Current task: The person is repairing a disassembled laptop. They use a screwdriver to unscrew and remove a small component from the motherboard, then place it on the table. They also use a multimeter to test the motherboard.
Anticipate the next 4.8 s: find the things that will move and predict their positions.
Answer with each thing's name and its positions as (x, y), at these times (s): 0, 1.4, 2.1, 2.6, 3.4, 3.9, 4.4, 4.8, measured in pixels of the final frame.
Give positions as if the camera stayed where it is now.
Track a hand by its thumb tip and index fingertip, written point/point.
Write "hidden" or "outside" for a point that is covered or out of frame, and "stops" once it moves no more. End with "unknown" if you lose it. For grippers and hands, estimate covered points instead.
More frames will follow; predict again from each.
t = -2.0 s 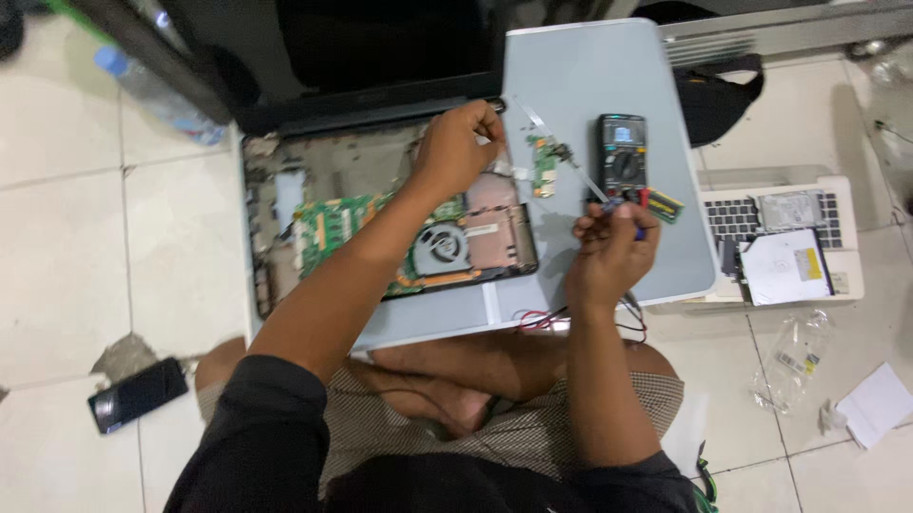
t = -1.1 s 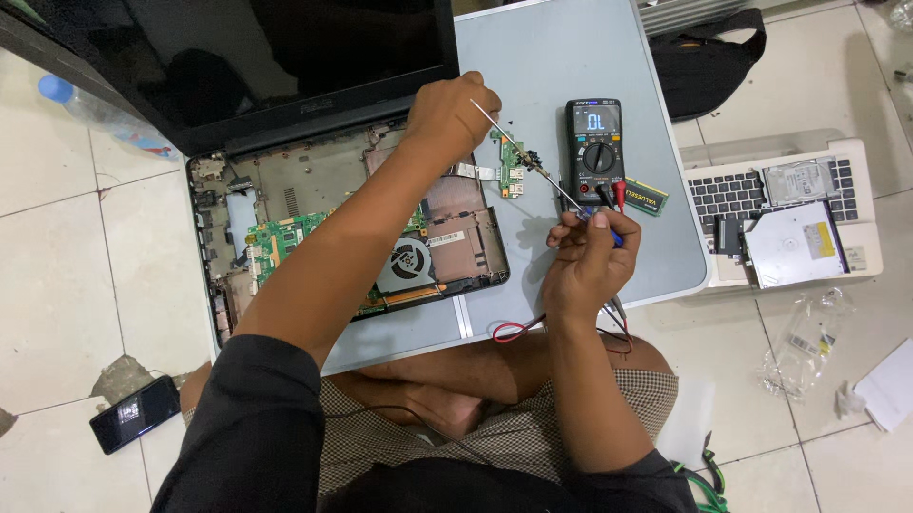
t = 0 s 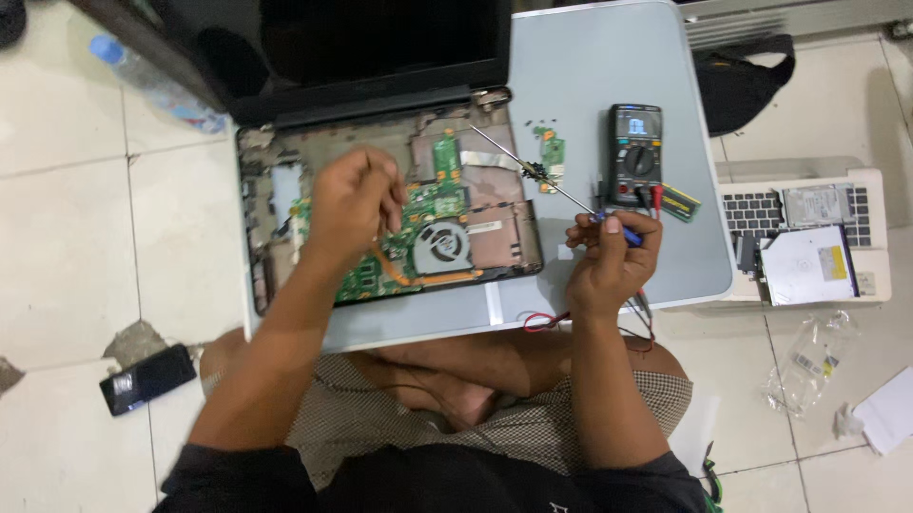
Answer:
blue-handled screwdriver: (556, 188) (450, 270) (397, 268) (446, 278) (412, 235) (371, 220) (356, 209) (347, 227)
left hand: (388, 164)/(399, 185) (331, 238)/(351, 232) (312, 236)/(333, 232) (366, 254)/(385, 243) (378, 275)/(402, 241) (397, 313)/(428, 289) (398, 296)/(388, 270) (398, 294)/(389, 270)
right hand: (614, 219)/(623, 219) (505, 287)/(526, 285) (457, 300)/(456, 305) (495, 288)/(496, 283) (430, 234)/(434, 220) (387, 227)/(373, 193) (341, 222)/(380, 171) (347, 200)/(380, 164)

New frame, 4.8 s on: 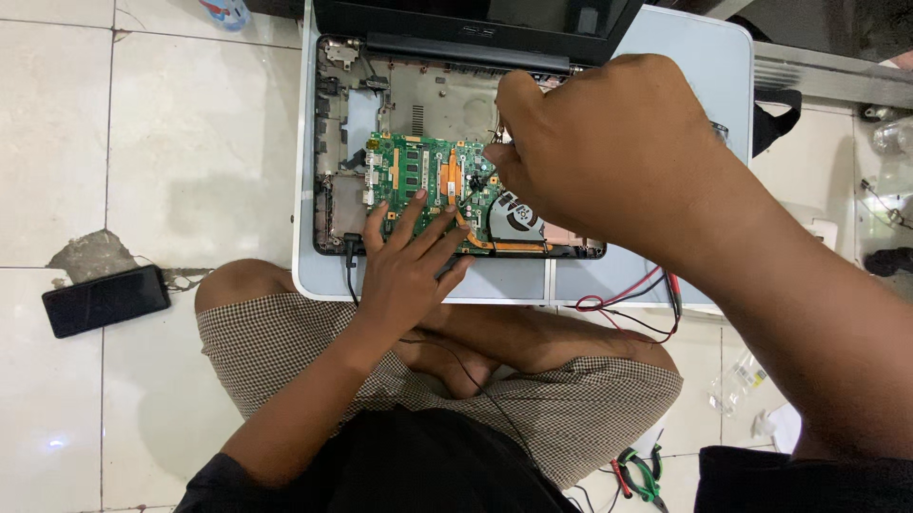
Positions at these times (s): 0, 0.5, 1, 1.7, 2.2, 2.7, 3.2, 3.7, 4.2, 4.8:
blue-handled screwdriver: (488, 175) (507, 149) (498, 166) (511, 156) (519, 160) (511, 160) (496, 176) (503, 158) (503, 171) (507, 148)
left hand: (471, 254)/(467, 228) (466, 255)/(477, 233) (468, 256)/(476, 236) (468, 257)/(476, 234) (468, 256)/(476, 235) (447, 242)/(436, 212) stops
right hand: (497, 147)/(548, 117) (480, 157)/(546, 123) (506, 145)/(541, 114) (485, 161)/(548, 124) (491, 167)/(560, 131) (489, 168)/(537, 113) (513, 146)/(529, 121) (485, 156)/(524, 111) (519, 142)/(538, 113) (498, 151)/(551, 111)

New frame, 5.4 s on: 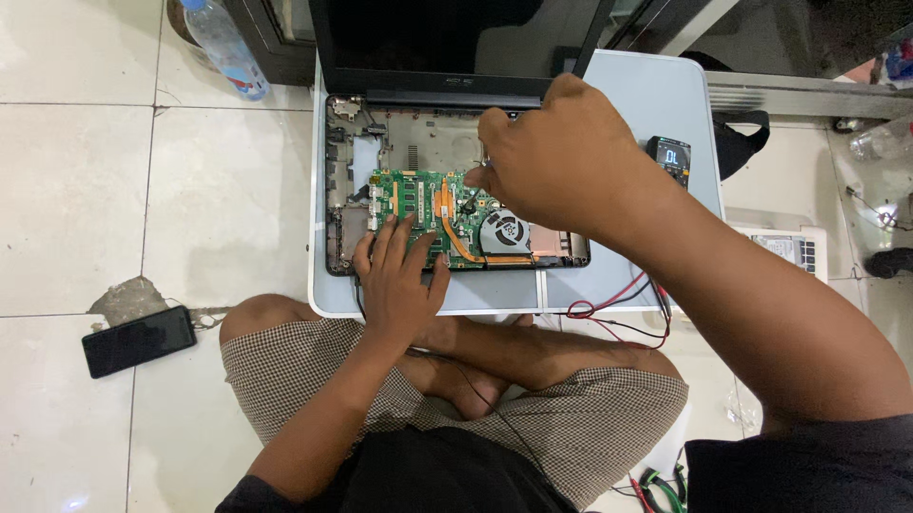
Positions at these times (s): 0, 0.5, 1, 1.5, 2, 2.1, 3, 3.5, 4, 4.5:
blue-handled screwdriver: (482, 168) (476, 191) (480, 170) (484, 171) (480, 168) (482, 175) (490, 166) (484, 172) (487, 171) (493, 171)
left hand: (440, 254)/(432, 232) (448, 256)/(433, 234) (448, 256)/(433, 233) (436, 255)/(432, 233) (439, 266)/(439, 240) (445, 268)/(440, 240) (453, 264)/(448, 246) stops
right hand: (470, 171)/(518, 141) (477, 164)/(518, 135) (477, 165)/(513, 134) (449, 191)/(516, 143) (452, 184)/(518, 152) (462, 196)/(505, 143) (478, 181)/(518, 139) (453, 196)/(518, 145) (466, 184)/(516, 144) (479, 186)/(516, 141)

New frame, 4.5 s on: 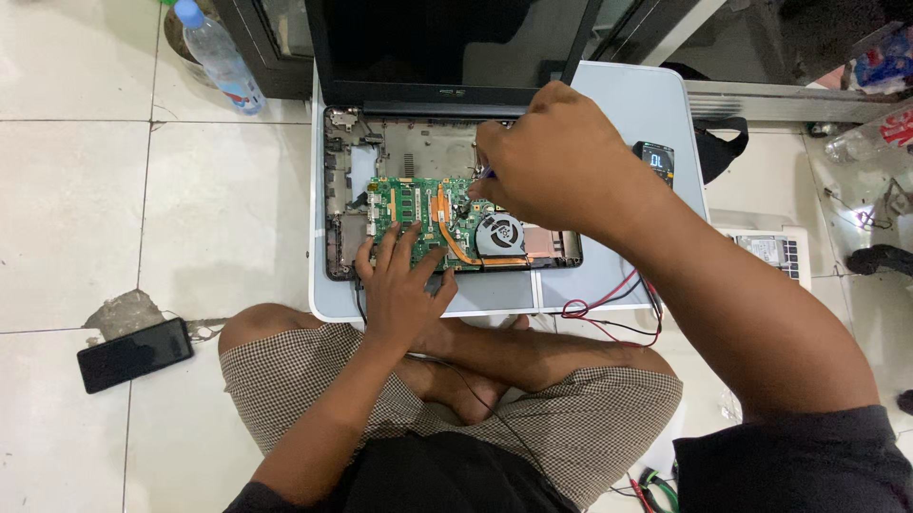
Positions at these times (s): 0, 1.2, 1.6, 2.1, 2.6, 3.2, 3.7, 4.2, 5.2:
blue-handled screwdriver: (486, 175) (479, 175) (474, 182) (493, 171) (604, 179) (630, 177) (631, 178) (641, 179) (626, 187)
left hand: (449, 267)/(443, 249) (448, 268)/(443, 251) (450, 269)/(443, 251) (447, 269)/(446, 251) (471, 234)/(471, 224) (557, 150)/(554, 148) (553, 150)/(540, 151) (556, 114)/(555, 121) (458, 156)/(454, 154)
right hand: (473, 190)/(508, 146) (474, 174)/(506, 152) (464, 190)/(504, 156) (474, 172)/(511, 150) (646, 191)/(641, 195) (659, 213)/(651, 213) (660, 211)/(650, 213) (669, 216)/(661, 215) (658, 216)/(652, 218)

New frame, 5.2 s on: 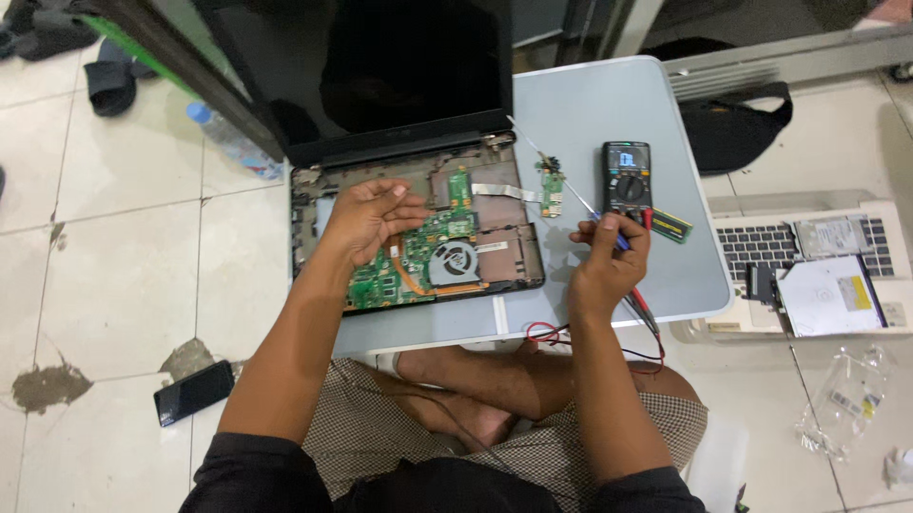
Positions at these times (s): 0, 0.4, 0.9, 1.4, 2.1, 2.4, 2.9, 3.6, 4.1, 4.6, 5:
blue-handled screwdriver: (575, 192) (569, 195) (465, 267) (442, 277) (418, 293) (399, 299) (400, 308) (388, 293) (363, 290) (351, 287) (349, 278)
left hand: (404, 190)/(408, 187) (342, 196)/(346, 195) (348, 260)/(358, 254) (349, 262)/(361, 261) (357, 269)/(366, 270) (379, 291)/(390, 293) (404, 305)/(417, 305) (400, 319)/(423, 300) (398, 324)/(417, 311) (397, 327)/(415, 310) (400, 335)/(415, 309)
right hand: (614, 219)/(612, 222) (608, 219)/(607, 222) (512, 272)/(519, 266) (482, 281)/(486, 276) (451, 295)/(451, 285) (424, 299)/(420, 293) (421, 309)/(432, 312) (402, 285)/(401, 288) (350, 300)/(398, 274) (360, 277)/(363, 265) (353, 277)/(367, 253)

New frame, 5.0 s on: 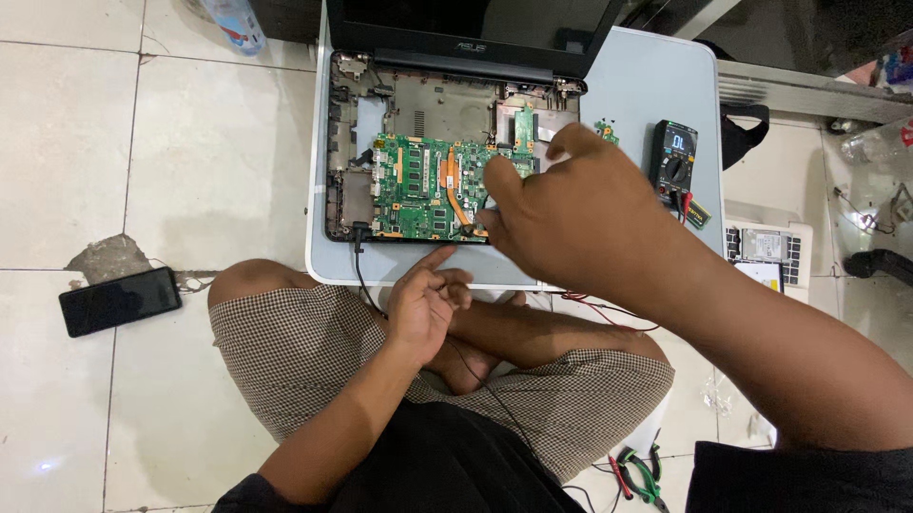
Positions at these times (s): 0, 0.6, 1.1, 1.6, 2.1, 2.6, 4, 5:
left hand: (441, 276)/(454, 251) (454, 281)/(454, 251) (453, 272)/(455, 252) (450, 272)/(460, 270) (419, 247)/(417, 254) (424, 245)/(422, 247) (428, 249)/(425, 249) (432, 250)/(428, 248)
right hand: (485, 210)/(518, 187) (485, 204)/(507, 181) (456, 217)/(518, 198) (480, 198)/(500, 178) (470, 199)/(520, 180) (460, 213)/(526, 188) (473, 213)/(525, 184) (472, 205)/(529, 192)

